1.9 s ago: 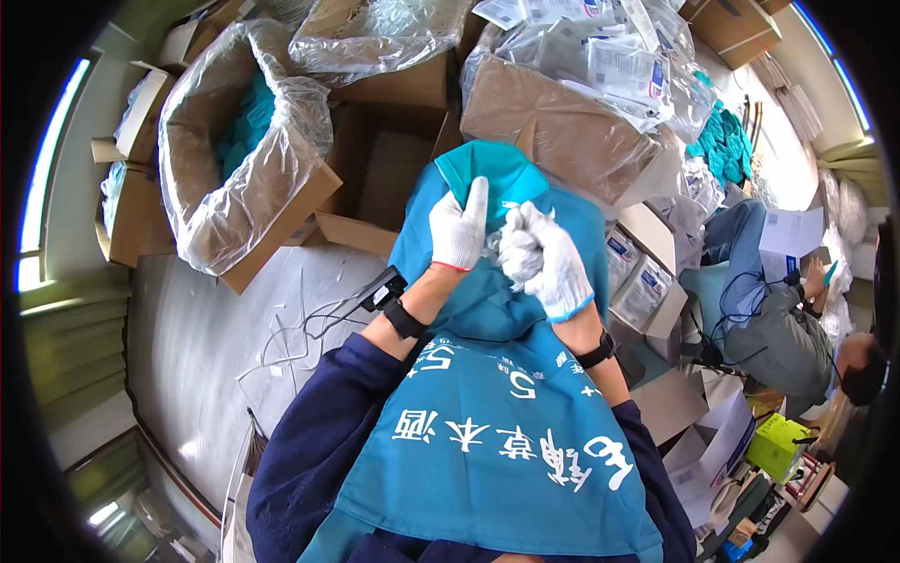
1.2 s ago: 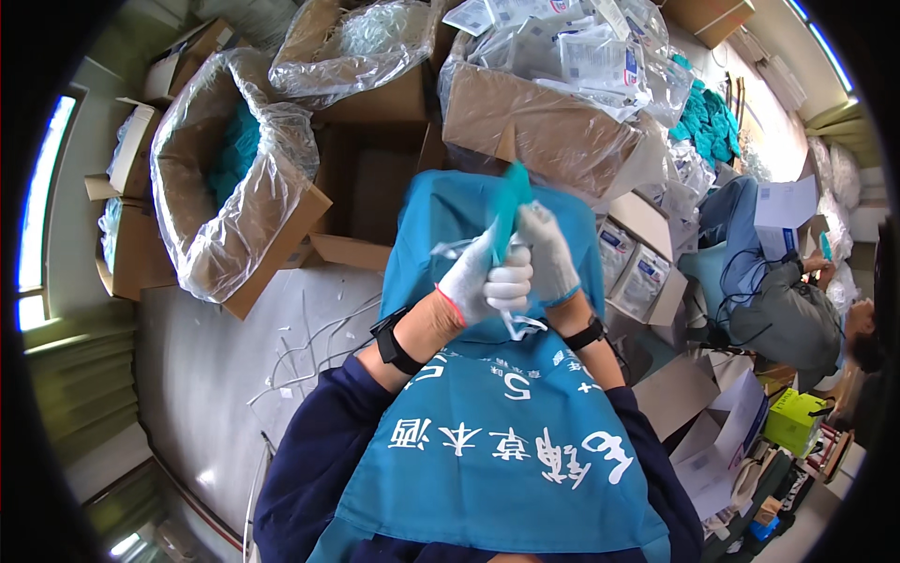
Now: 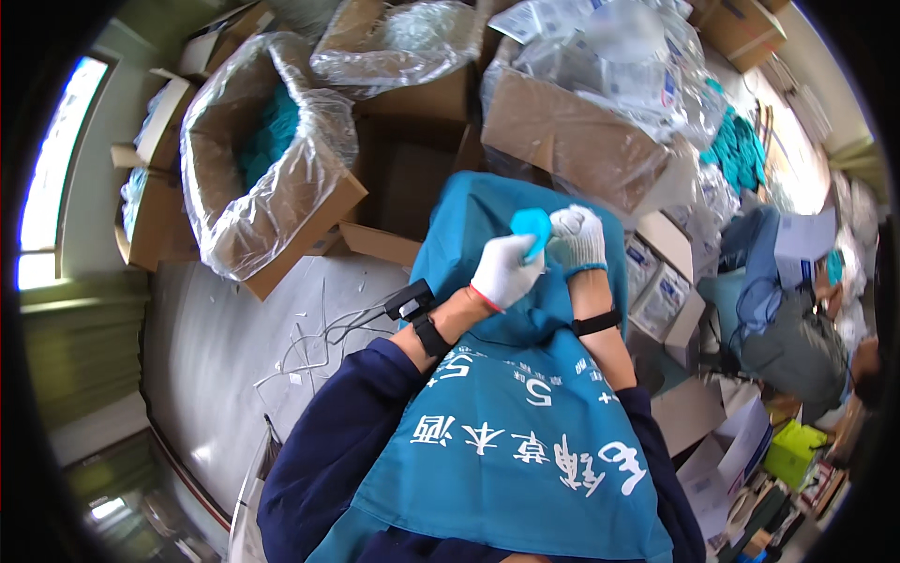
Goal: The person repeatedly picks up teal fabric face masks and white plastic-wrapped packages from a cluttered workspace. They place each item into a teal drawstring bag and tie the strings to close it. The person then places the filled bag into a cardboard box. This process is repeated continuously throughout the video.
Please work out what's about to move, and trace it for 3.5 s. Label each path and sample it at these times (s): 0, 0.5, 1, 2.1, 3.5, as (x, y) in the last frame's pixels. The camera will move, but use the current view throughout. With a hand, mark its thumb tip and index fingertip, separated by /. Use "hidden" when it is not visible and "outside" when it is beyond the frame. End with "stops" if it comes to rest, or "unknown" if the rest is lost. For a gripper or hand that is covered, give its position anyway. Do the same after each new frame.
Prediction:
teal face mask stack: (530, 229) (355, 199) (334, 205) hidden hidden
bunch of white ear loops: (560, 229) (601, 175) (578, 247) (575, 256) (634, 265)
left hand: (545, 249)/(539, 256) (360, 200)/(359, 194) (435, 166)/(436, 155) (553, 239)/(557, 250) (484, 191)/(497, 208)
right hand: (546, 221)/(557, 236) (629, 159)/(629, 189) (613, 203)/(607, 225) (612, 210)/(621, 247) (669, 232)/(662, 253)

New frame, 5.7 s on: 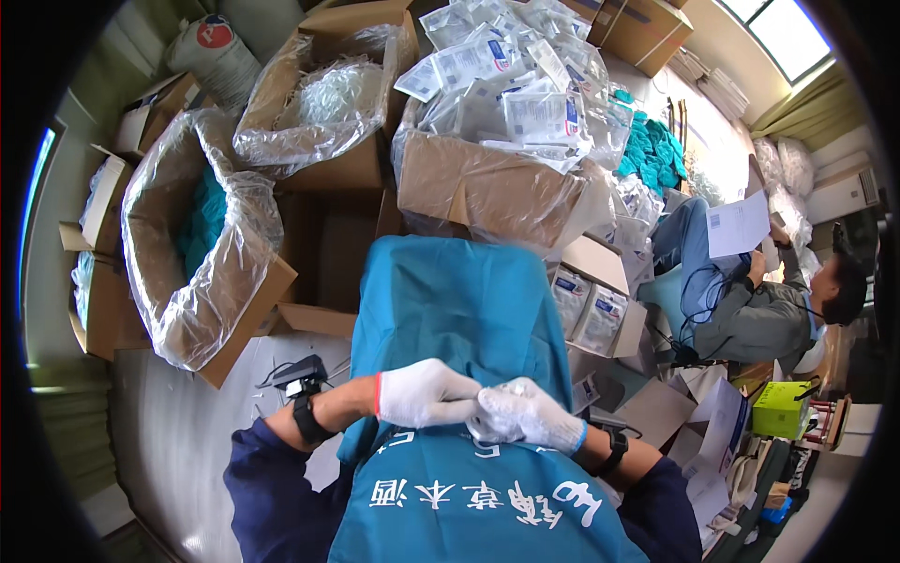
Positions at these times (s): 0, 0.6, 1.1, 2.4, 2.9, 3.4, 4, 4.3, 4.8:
bunch of white ear loops: (489, 412) (489, 400) (546, 270) (665, 249) (528, 148) (428, 205) (428, 210) (388, 206) (323, 97)
left hand: (471, 408)/(470, 412) (356, 332)/(350, 345) (460, 280)/(469, 294) (278, 211)/(282, 225) (354, 214)/(362, 218) (441, 232)/(434, 180) (434, 226)/(428, 216) (378, 206)/(381, 208) (320, 113)/(316, 90)
right hand: (485, 390)/(484, 418) (509, 399)/(506, 404) (596, 238)/(583, 242) (706, 252)/(704, 236) (520, 101)/(534, 142) (436, 165)/(428, 181) (449, 193)/(416, 203) (460, 258)/(432, 272) (580, 195)/(572, 188)

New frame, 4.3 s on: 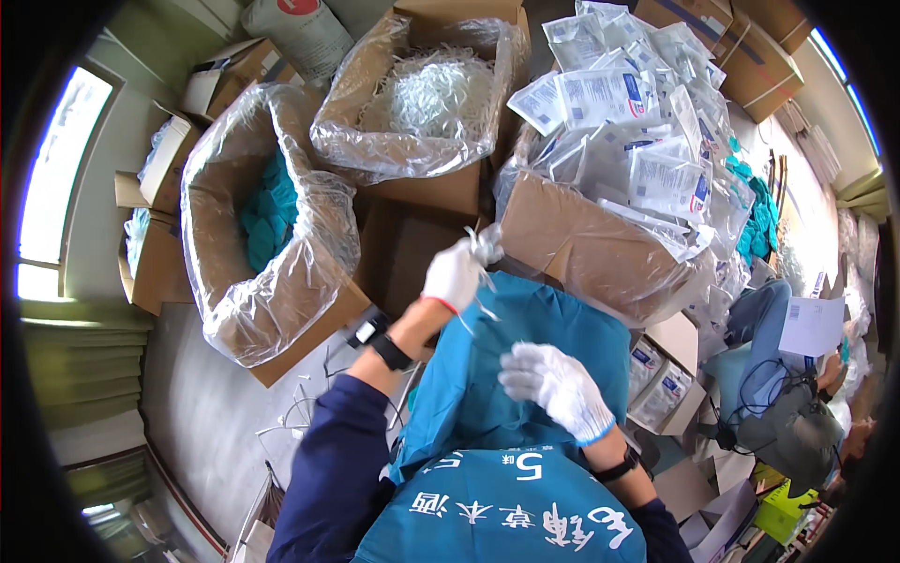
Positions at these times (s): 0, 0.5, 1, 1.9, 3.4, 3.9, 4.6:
bunch of white ear loops: (485, 251) (424, 105) hidden hidden hidden hidden hidden
white plastic mask package: (667, 394) (667, 394) (667, 394) (662, 388) (539, 425) (532, 450) (530, 447)
left hand: (474, 249)/(476, 249) (419, 125)/(415, 94) (465, 230)/(465, 207) (470, 342)/(478, 312) (548, 399)/(553, 386) (554, 424)/(578, 385) (542, 411)/(541, 407)
right hand: (555, 346)/(521, 346) (700, 333)/(694, 320) unknown

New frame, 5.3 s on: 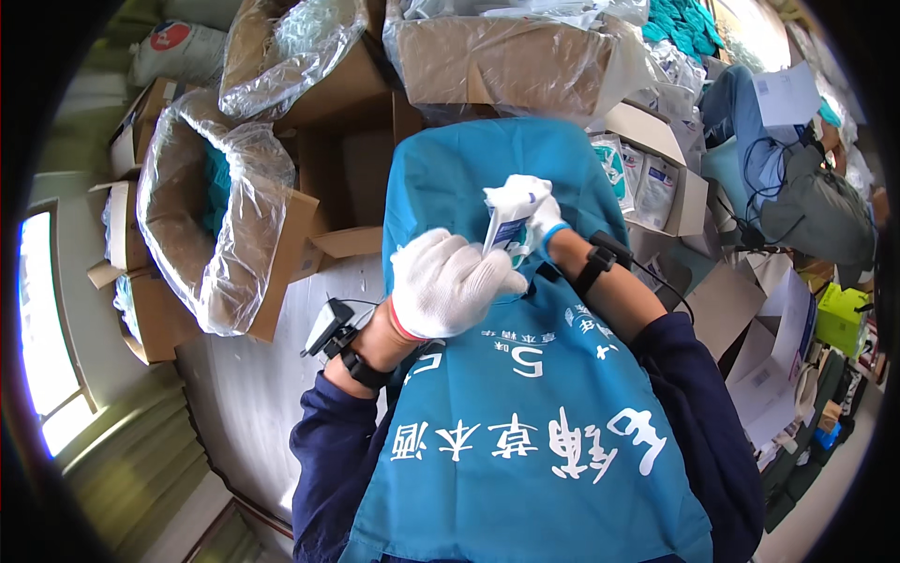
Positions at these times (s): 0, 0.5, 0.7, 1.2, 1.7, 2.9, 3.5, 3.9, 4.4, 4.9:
white plastic mask package: (506, 232) (477, 274) (476, 276) (488, 214) (477, 194) (487, 206) (557, 57) outside outside outside
teal face mask stack: hidden hidden hidden (476, 183) (463, 162) (420, 267) (299, 175) (362, 178) (393, 161) (401, 175)
bunch of white ear loops: hidden hidden hidden hidden hidden hidden (338, 197) (380, 214) (375, 212) (389, 225)
left hand: (506, 266)/(497, 264) (484, 218)/(478, 207) (481, 218)/(475, 213) (417, 183)/(417, 196) (394, 153)/(419, 159) (453, 204)/(451, 192) (258, 200)/(267, 188) (312, 198)/(318, 193) (342, 176)/(347, 167) (346, 187)/(353, 177)
right hand: (496, 197)/(500, 204) (496, 203)/(499, 201) (478, 199)/(494, 198) (507, 189)/(508, 179) (504, 235)/(495, 215) (509, 243)/(511, 240) (586, 88)/(586, 85) (577, 4)/(576, 4) outside outside

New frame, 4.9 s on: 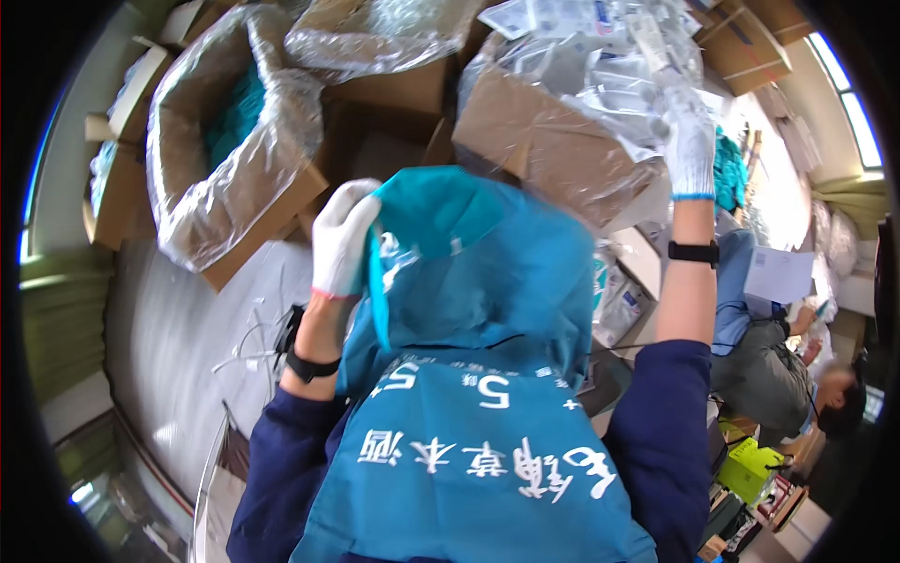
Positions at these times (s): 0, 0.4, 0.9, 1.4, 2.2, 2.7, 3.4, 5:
teal face mask stack: (429, 218) (447, 221) (482, 199) (459, 167) (446, 220) (374, 211) (398, 210) (504, 232)
bunch of white ear loops: (395, 258) (447, 268) (458, 252) (472, 266) (492, 187) (441, 136) (458, 207) (527, 216)
left hand: (375, 202)/(384, 195) (383, 178)/(409, 183) (438, 170)/(451, 179) (442, 169)/(447, 168) (471, 224)/(477, 228) (393, 208)/(399, 215) (370, 208)/(387, 256) (509, 249)/(512, 248)
right hand: (683, 93)/(668, 74) (467, 247)/(461, 225) (506, 221)/(498, 194) (486, 234)/(472, 245) (526, 140)/(510, 138) (467, 77)/(448, 81) (472, 145)/(457, 149) (516, 208)/(513, 220)

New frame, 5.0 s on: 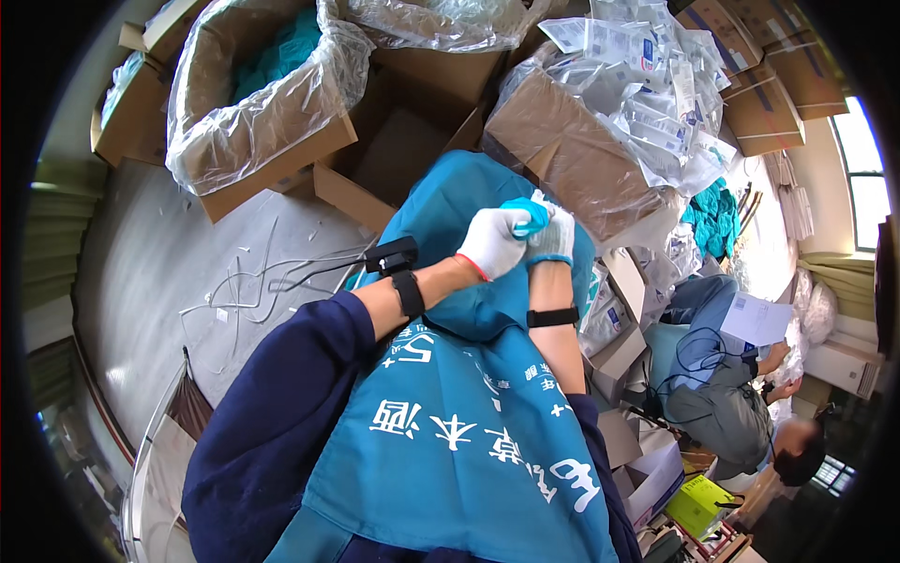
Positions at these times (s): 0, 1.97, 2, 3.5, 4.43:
bunch of white ear loops: (543, 211) (597, 280) (597, 279) (560, 414) (612, 296)
left hand: (526, 234)/(531, 233) (570, 259)/(571, 276) (571, 261)/(572, 280) (418, 338)/(434, 337) (582, 321)/(559, 332)
right hand: (534, 201)/(528, 212) (638, 258)/(626, 248) (638, 256)/(626, 246) (551, 435)/(564, 428) (645, 259)/(643, 285)

